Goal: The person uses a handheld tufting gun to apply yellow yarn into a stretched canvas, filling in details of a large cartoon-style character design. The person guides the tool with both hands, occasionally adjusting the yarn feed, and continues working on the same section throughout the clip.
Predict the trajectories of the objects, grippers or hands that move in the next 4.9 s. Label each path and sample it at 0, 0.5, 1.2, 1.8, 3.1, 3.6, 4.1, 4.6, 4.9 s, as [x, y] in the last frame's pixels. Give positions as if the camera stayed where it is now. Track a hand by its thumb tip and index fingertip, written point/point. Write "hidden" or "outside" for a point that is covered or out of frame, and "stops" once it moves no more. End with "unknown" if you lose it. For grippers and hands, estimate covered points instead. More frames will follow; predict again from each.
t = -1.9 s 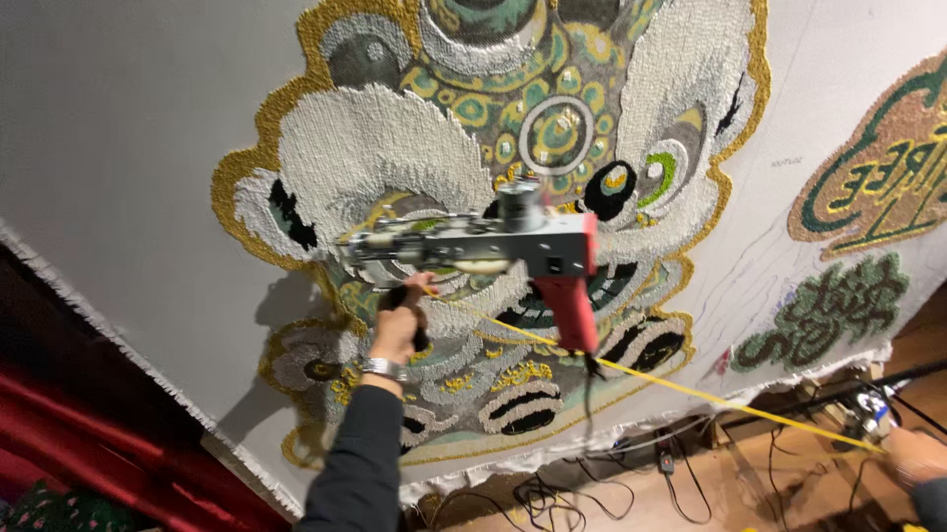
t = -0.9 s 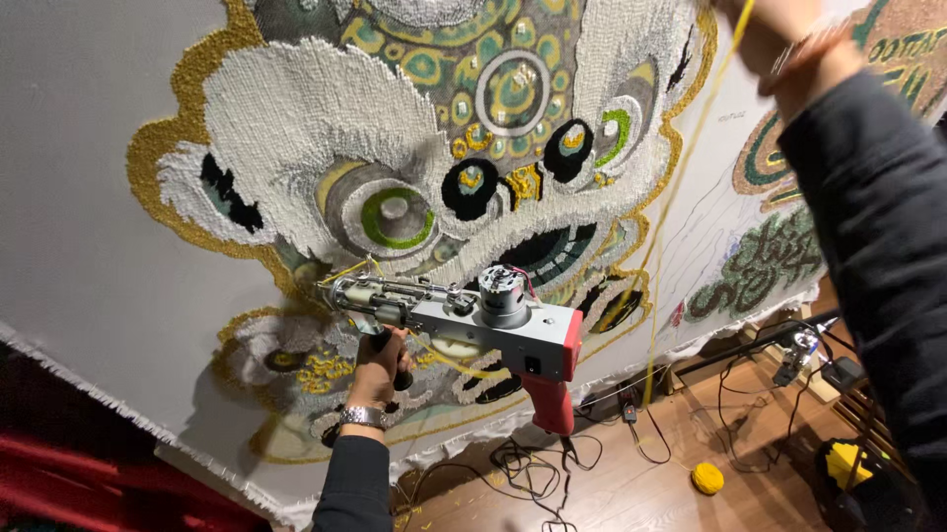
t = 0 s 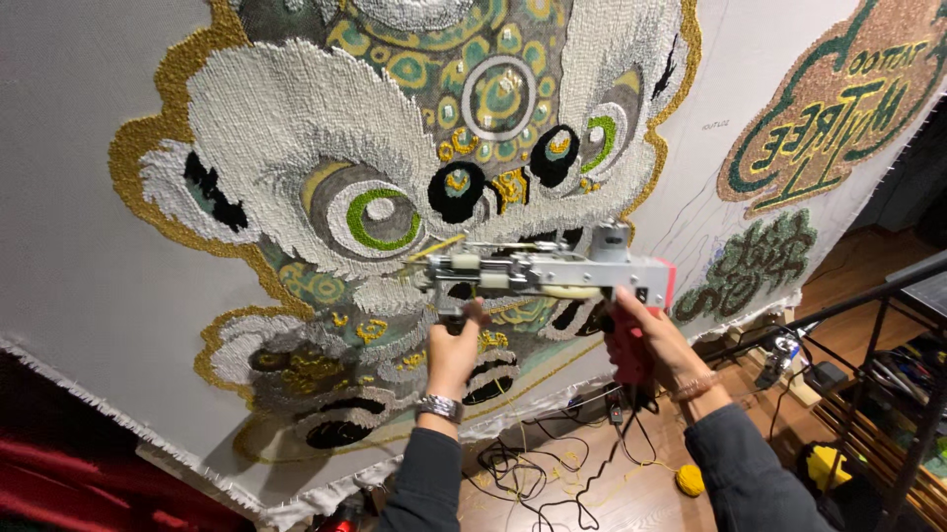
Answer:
tufting gun with red handle: [577, 273] [617, 298] [621, 294] [623, 291] [637, 221] [637, 220] [635, 215] [624, 197] [606, 180]
yellow yarn strand: [518, 421] [499, 418] [519, 408] [518, 397] [534, 321] [537, 323] [535, 317] [534, 306] [523, 295]
left hand: [478, 305]/[483, 321] [511, 334]/[501, 349] [524, 324]/[523, 334] [531, 314]/[522, 325] [536, 234]/[523, 250] [536, 233]/[521, 249] [535, 228]/[523, 245] [525, 219]/[509, 232] [494, 215]/[478, 206]
right hand: [624, 297]/[608, 316] [668, 322]/[648, 338] [676, 322]/[653, 344] [683, 329]/[648, 345] [659, 264]/[642, 283] [656, 263]/[643, 284] [654, 256]/[637, 276] [644, 238]/[641, 258] [617, 226]/[634, 242]

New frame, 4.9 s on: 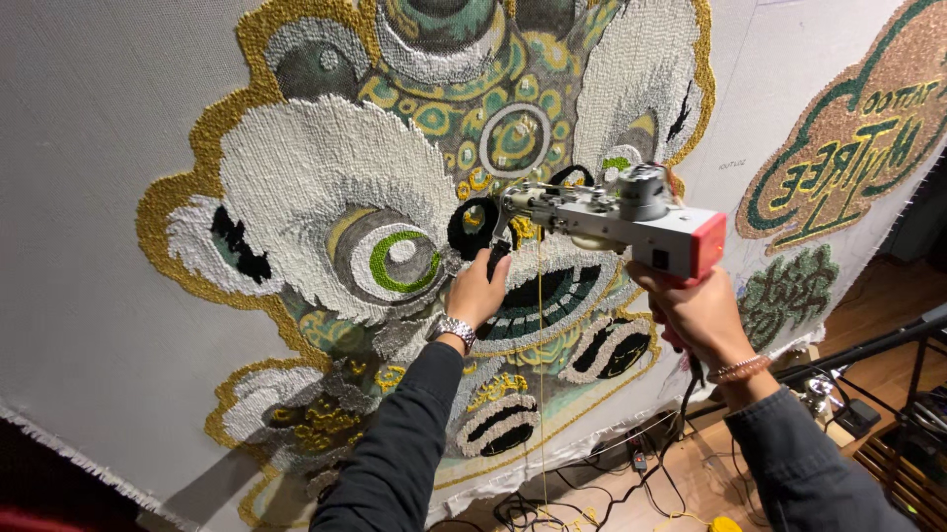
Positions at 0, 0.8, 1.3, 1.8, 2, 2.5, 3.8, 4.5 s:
tufting gun with red handle: [618, 226] [601, 229] [596, 228] [592, 228] [592, 225] [592, 223] [590, 228] [594, 237]
yellow yarn strand: [540, 340] [526, 330] [525, 329] [522, 328] [521, 327] [519, 328] [533, 310] [550, 311]
left hand: [508, 259]/[491, 251] [488, 245]/[477, 242] [482, 242]/[472, 242] [480, 240]/[468, 237] stops
right hand: [634, 272]/[651, 288] [633, 275]/[649, 255] [626, 275]/[652, 261] [626, 273]/[652, 259] [627, 273]/[654, 260] [610, 272]/[618, 244] [600, 272]/[590, 292] [613, 263]/[588, 287]

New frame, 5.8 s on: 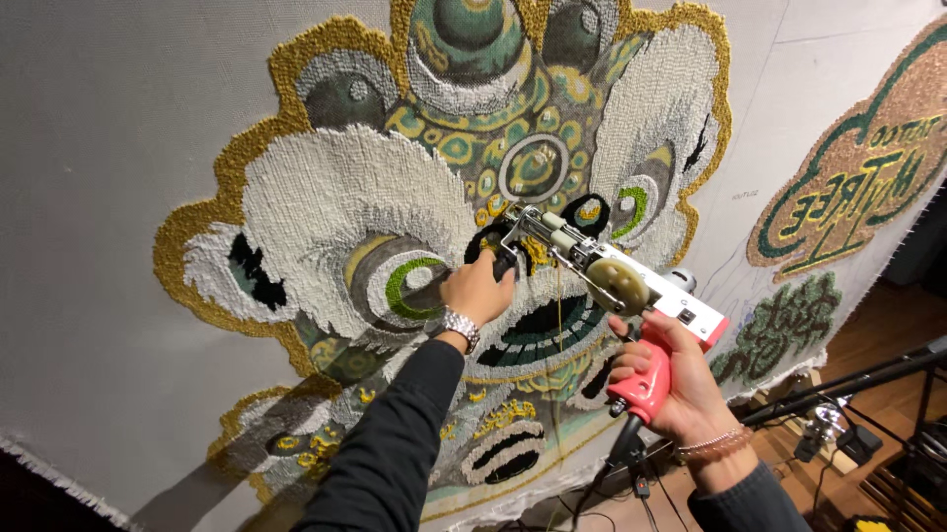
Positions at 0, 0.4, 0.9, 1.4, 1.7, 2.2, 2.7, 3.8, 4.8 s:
tufting gun with red handle: [624, 278] [677, 297] [686, 308] [676, 314] [680, 315] [671, 312] [691, 332] [636, 484] [637, 493]
yellow yarn strand: [559, 347] [560, 364] [569, 380] [559, 383] [561, 384] [566, 388] [568, 394] [599, 346] [593, 355]
left hand: [512, 273]/[493, 267] [585, 285]/[578, 273] [576, 310]/[584, 315] [568, 321]/[569, 330] [570, 320]/[568, 332] [569, 319]/[562, 328] [585, 315]/[571, 329] [569, 375]/[563, 385] [576, 384]/[562, 399]
right hand: [649, 321]/[617, 323] [705, 373]/[665, 352] [711, 391]/[673, 370] [702, 396]/[665, 376] [706, 398]/[670, 379] [696, 390]/[661, 373] [724, 412]/[702, 413] [641, 358]/[630, 340] [604, 350]/[599, 340]

